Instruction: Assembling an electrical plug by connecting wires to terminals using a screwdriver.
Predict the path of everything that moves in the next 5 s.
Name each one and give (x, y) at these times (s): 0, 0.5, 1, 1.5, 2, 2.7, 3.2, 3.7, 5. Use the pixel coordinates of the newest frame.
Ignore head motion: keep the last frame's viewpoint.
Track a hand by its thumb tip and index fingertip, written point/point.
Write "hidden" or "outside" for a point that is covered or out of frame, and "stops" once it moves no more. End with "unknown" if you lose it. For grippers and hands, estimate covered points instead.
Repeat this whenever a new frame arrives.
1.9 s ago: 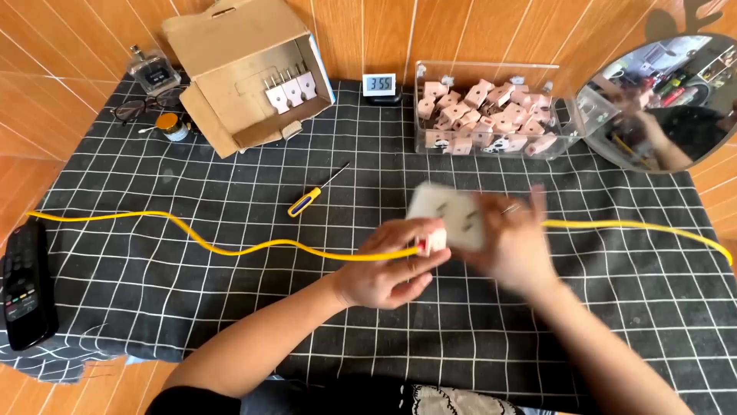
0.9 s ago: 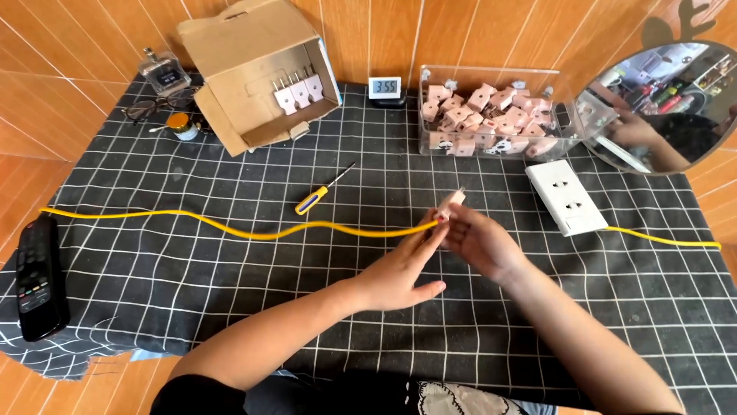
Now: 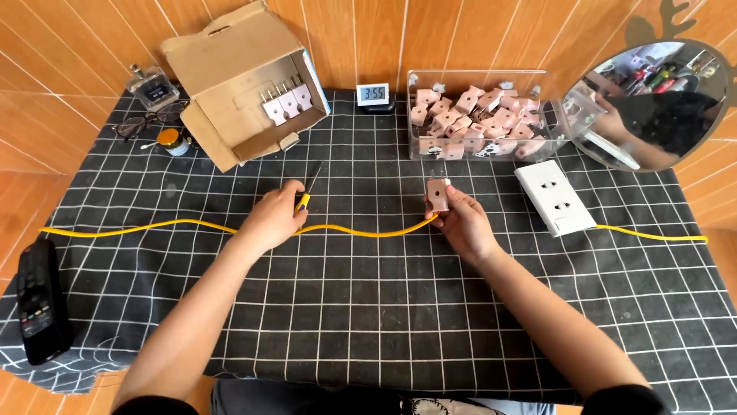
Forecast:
yellow-handled screwdriver: (305, 197) (375, 182) (385, 202) (383, 206) (383, 203) (379, 205) (384, 206) stops
yellow cable: (228, 229) (241, 227) (248, 228) (250, 231) (248, 225) (251, 226) stops
pink plug casing half: (436, 195) (434, 197) (432, 199) (430, 200) (434, 196) (432, 202) (445, 208) (440, 211) (439, 214)
left hand: (306, 217)/(302, 190) (378, 189)/(370, 177) (379, 209)/(387, 202) (379, 212)/(389, 207) (377, 210)/(389, 203) (378, 209)/(384, 198) (380, 209)/(390, 192) (381, 205)/(387, 196) (388, 220)/(392, 207)
right hand: (449, 187)/(429, 190) (445, 190)/(424, 192) (444, 192)/(423, 189) (442, 195)/(425, 190) (437, 193)/(430, 183) (431, 200)/(427, 188) (444, 203)/(441, 196) (438, 203)/(434, 201) (435, 208)/(434, 201)

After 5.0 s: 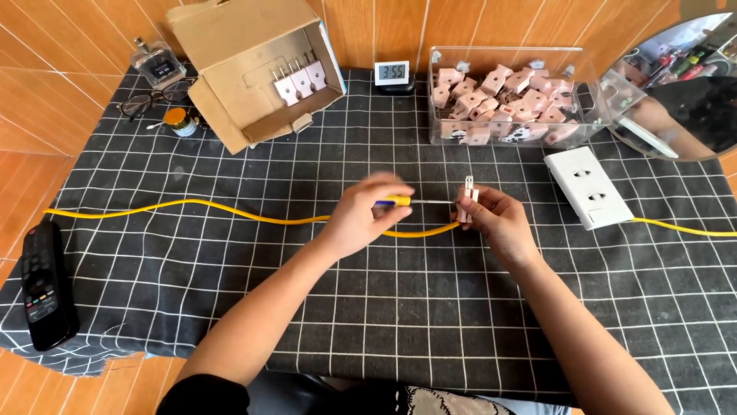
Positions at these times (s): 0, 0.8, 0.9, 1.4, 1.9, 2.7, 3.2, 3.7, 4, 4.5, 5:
yellow-handled screwdriver: (404, 201) (405, 199) (405, 200) (405, 203) (400, 195) (408, 250) (410, 252) (410, 229) (412, 201) stops
pink plug casing half: (465, 204) (465, 205) (465, 206) (465, 206) (470, 210) (482, 204) (504, 201) (515, 193) stops
pink plug casing half: hidden hidden hidden (477, 202) (485, 208) hidden hidden (526, 196) stops
left hand: (411, 210)/(415, 196) (405, 208)/(412, 185) (402, 199)/(409, 188) (402, 197)/(403, 201) (400, 203)/(407, 184) (417, 237)/(418, 229) (414, 243)/(416, 233) (426, 238)/(416, 198) (409, 208)/(416, 195) (401, 205)/(416, 201) (406, 204)/(413, 195)
right hand: (460, 197)/(458, 190) (461, 195)/(458, 191) (461, 195)/(459, 193) (461, 195)/(462, 193) (464, 194)/(462, 197) (490, 184)/(479, 182) (487, 199)/(507, 184) (474, 190)/(468, 194) (477, 190)/(467, 189) (473, 193)/(465, 194) (471, 192)/(467, 191)

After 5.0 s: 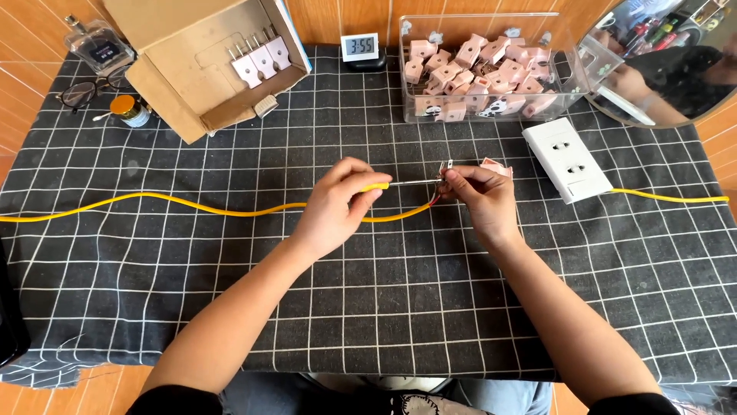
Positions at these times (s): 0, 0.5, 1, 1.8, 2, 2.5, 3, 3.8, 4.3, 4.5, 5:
yellow-handled screwdriver: (385, 186) (382, 190) (382, 230) (383, 234) (384, 235) (386, 238) (385, 236) (387, 207) (378, 187) stops
left hand: (378, 187)/(386, 177) (378, 186)/(377, 187) (375, 228)/(383, 217) (383, 225)/(386, 216) (386, 227)/(388, 219) (389, 228)/(388, 221) (386, 228)/(390, 219) (393, 217)/(398, 192) (372, 192)/(381, 180) stops

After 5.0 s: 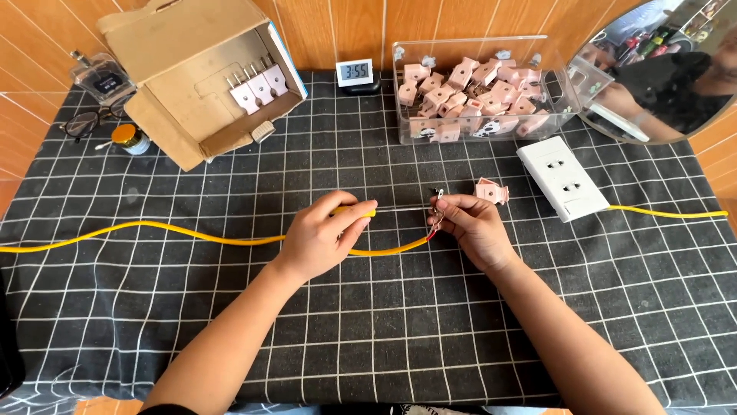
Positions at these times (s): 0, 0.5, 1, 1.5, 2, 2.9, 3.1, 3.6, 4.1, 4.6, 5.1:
yellow-handled screwdriver: (371, 212) (373, 217) (375, 217) (377, 225) (372, 219) (377, 219) (381, 220) (382, 223) (384, 259) (385, 251) (405, 263)
yellow cable: (221, 241) (224, 245) (228, 247) (219, 257) (217, 256) (219, 253) (217, 247) (218, 240) (221, 253) (228, 252) (208, 211)
metal plug prong: (439, 202) (442, 202) (440, 203) (444, 202) (444, 201) (447, 200) (444, 207) (444, 204) (448, 201) (447, 205) (428, 237)
left hand: (364, 217)/(375, 208) (367, 220)/(377, 212) (368, 221)/(378, 211) (373, 225)/(379, 220) (366, 222)/(375, 214) (378, 222)/(384, 204) (376, 216)/(381, 213) (376, 222)/(383, 214) (394, 260)/(394, 247) (389, 251)/(393, 243) (420, 237)/(432, 223)
right hand: (440, 200)/(432, 198) (442, 200)/(434, 199) (440, 202)/(434, 200) (446, 202)/(441, 201) (447, 200)/(440, 200) (445, 201)/(441, 199) (442, 207)/(439, 206) (443, 203)/(437, 202) (449, 202)/(442, 199) (454, 200)/(453, 200) (430, 229)/(424, 227)

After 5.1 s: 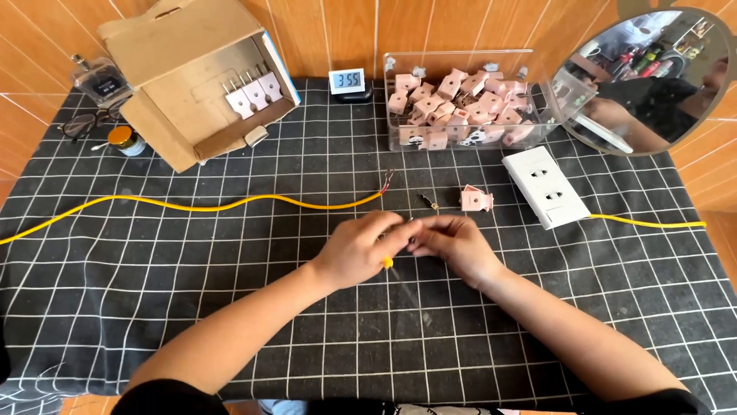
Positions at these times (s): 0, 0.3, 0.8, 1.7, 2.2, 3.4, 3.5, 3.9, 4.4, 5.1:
yellow-handled screwdriver: (388, 264) (383, 271) (380, 264) (372, 267) (374, 266) (366, 217) (366, 216) (367, 218) (384, 222) (385, 219)
pink plug casing half: (473, 199) (473, 199) (473, 175) (416, 242) (419, 245) (443, 212) stops
metal plug prong: (412, 240) (414, 243) (412, 241) (411, 240) (407, 239) (432, 203) (430, 202) stops
left hand: (404, 240)/(415, 225) (397, 245)/(405, 242) (401, 244)/(403, 240) (396, 238)/(404, 238) (394, 237)/(400, 238) (378, 214)/(376, 209) (378, 213)/(376, 210) (379, 213)/(375, 214) (387, 227)/(385, 221) (392, 231)/(393, 210)
right hand: (414, 232)/(409, 230) (424, 239)/(413, 231) (473, 194)/(475, 172) (408, 251)/(410, 263) (406, 247)/(405, 256) (434, 212)/(433, 201) (433, 214)/(433, 202) (434, 215)/(436, 202) (432, 216)/(433, 203) (430, 216)/(430, 204)

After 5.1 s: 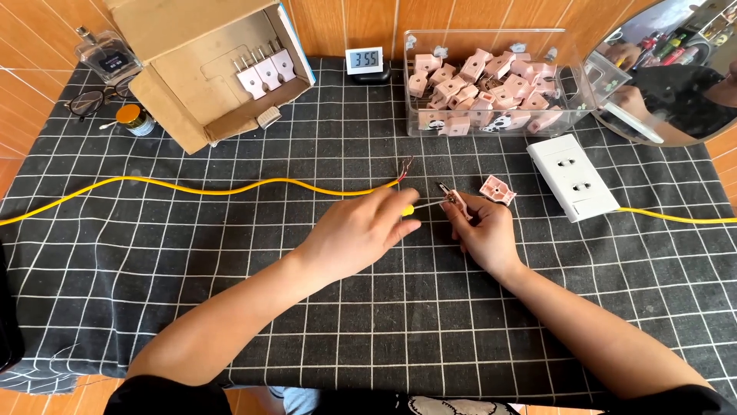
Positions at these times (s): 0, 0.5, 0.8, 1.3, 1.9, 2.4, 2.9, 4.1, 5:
yellow-handled screwdriver: (408, 210) (408, 208) (408, 210) (409, 197) (385, 192) (381, 196) (381, 196) (392, 195) (392, 203)
pink plug casing half: (457, 204) (454, 204) (454, 204) (465, 188) (471, 187) (450, 209) (446, 210) (441, 215) (453, 206)
metal plug prong: (445, 188) (445, 188) (445, 188) (445, 188) (445, 188) (429, 222) (427, 228) hidden (447, 193)
metal plug prong: (444, 191) (443, 190) (444, 190) (455, 181) (470, 169) (443, 190) (441, 189) (435, 197) (459, 190)
left hand: (414, 222)/(415, 200) (403, 217)/(409, 217) (406, 222)/(415, 215) (407, 206)/(407, 199) (385, 199)/(394, 193) (412, 228)/(426, 225) (412, 223)/(419, 227) (402, 205)/(404, 198) (401, 204)/(400, 197)
right hand: (449, 207)/(449, 194) (445, 209)/(447, 196) (445, 209)/(445, 196) (463, 187)/(453, 198) (475, 176)/(460, 187) (454, 198)/(437, 215) (447, 199)/(436, 220) (440, 206)/(434, 230) (450, 200)/(443, 210)

